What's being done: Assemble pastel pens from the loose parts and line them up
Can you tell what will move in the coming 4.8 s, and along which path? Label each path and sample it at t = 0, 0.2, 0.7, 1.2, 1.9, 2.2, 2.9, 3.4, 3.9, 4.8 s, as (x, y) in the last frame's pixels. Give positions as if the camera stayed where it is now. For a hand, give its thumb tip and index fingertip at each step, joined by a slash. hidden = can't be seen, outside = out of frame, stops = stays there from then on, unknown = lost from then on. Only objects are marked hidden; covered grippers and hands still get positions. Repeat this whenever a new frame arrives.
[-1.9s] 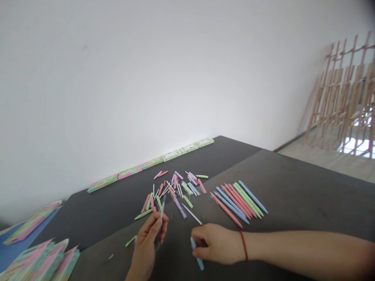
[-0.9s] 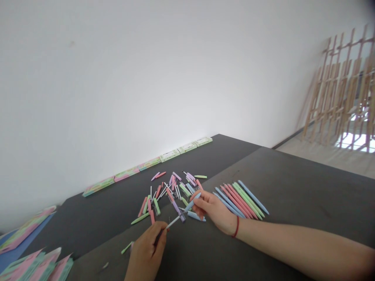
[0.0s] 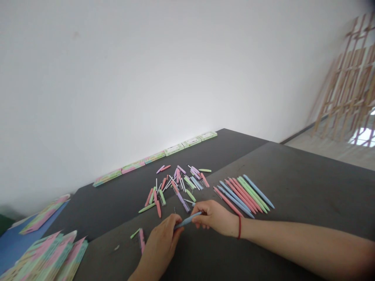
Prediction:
blue pen rear barrel: (177, 226) (179, 227) (183, 231) (178, 227) (165, 247) (154, 260) (147, 252) (171, 262) (171, 236) (151, 238)
blue tapered pen front barrel: (192, 218) (193, 220) (192, 228) (190, 223) (190, 221) (191, 218) (195, 214) (195, 242) (195, 232) (196, 225)
white ink refill: hidden hidden hidden hidden (177, 232) (177, 233) (169, 223) (191, 227) (186, 217) (187, 219)
left hand: (180, 227)/(182, 229) (180, 229)/(184, 231) (182, 233)/(186, 234) (179, 229)/(182, 231) (179, 231)/(176, 236) (177, 239)/(174, 247) (168, 229)/(166, 238) (191, 235)/(193, 239) (172, 240)/(175, 237) (153, 238)/(157, 234)
right hand: (193, 221)/(194, 223) (193, 224)/(196, 226) (194, 227)/(198, 238) (195, 226)/(196, 223) (195, 221)/(194, 221) (197, 217)/(193, 216) (203, 209)/(205, 212) (187, 225)/(183, 226) (191, 205)/(189, 213) (191, 215)/(188, 215)

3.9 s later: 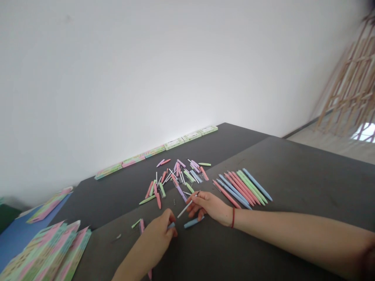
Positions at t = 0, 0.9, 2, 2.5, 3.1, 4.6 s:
blue pen rear barrel: (171, 226) (151, 228) (197, 270) (184, 259) (165, 204) hidden
blue tapered pen front barrel: (193, 222) (194, 215) stops
left hand: (171, 230)/(175, 227) (153, 228)/(157, 224) (189, 263)/(193, 253) (175, 252)/(183, 249) (165, 207)/(168, 205) (172, 204)/(171, 208)
right hand: (190, 197)/(188, 204) (190, 207)/(187, 207) (174, 202)/(176, 203) (181, 207)/(180, 205) (188, 210)/(187, 209) (182, 209)/(185, 211)

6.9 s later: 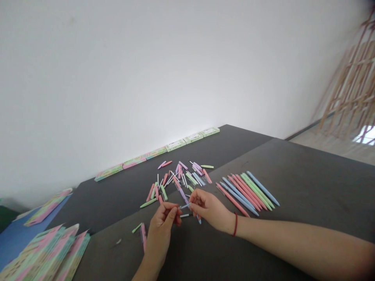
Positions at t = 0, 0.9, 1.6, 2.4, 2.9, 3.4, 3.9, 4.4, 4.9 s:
blue pen rear barrel: hidden hidden hidden hidden hidden (164, 216) (164, 213) (170, 218) (179, 218)
small blue pen clicker insert: (185, 207) (184, 207) (185, 208) (185, 213) (183, 216) (182, 218) (182, 214) (185, 214) (186, 210)
left hand: (177, 208)/(178, 209) (177, 207)/(179, 211) (180, 208)/(181, 213) (185, 214)/(185, 219) (177, 212)/(179, 211) (165, 219)/(163, 224) (175, 211)/(173, 222) (184, 216)/(181, 226) (185, 218)/(187, 222)
right hand: (190, 207)/(191, 205) (192, 207)/(192, 206) (191, 210)/(191, 209) (186, 213)/(187, 213) (185, 217)/(187, 216) (190, 219)/(187, 218) (188, 217)/(187, 215) (189, 216)/(186, 214) (189, 206)/(188, 206)

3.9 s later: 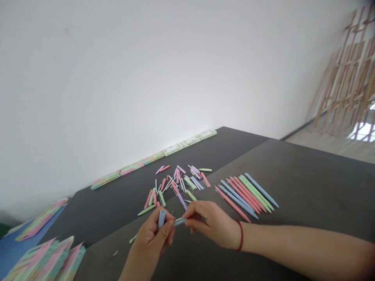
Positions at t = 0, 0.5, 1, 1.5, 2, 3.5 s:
blue pen rear barrel: (161, 221) (168, 226) (178, 225) (178, 224) (151, 221) hidden
left hand: (173, 219)/(171, 230) (182, 223)/(180, 233) (183, 225)/(186, 230) (184, 224)/(186, 233) (155, 212)/(155, 230) (197, 234)/(199, 257)
right hand: (186, 224)/(185, 222) (187, 223)/(184, 221) (187, 213)/(186, 212) (186, 225)/(176, 221) (191, 213)/(189, 213) unknown

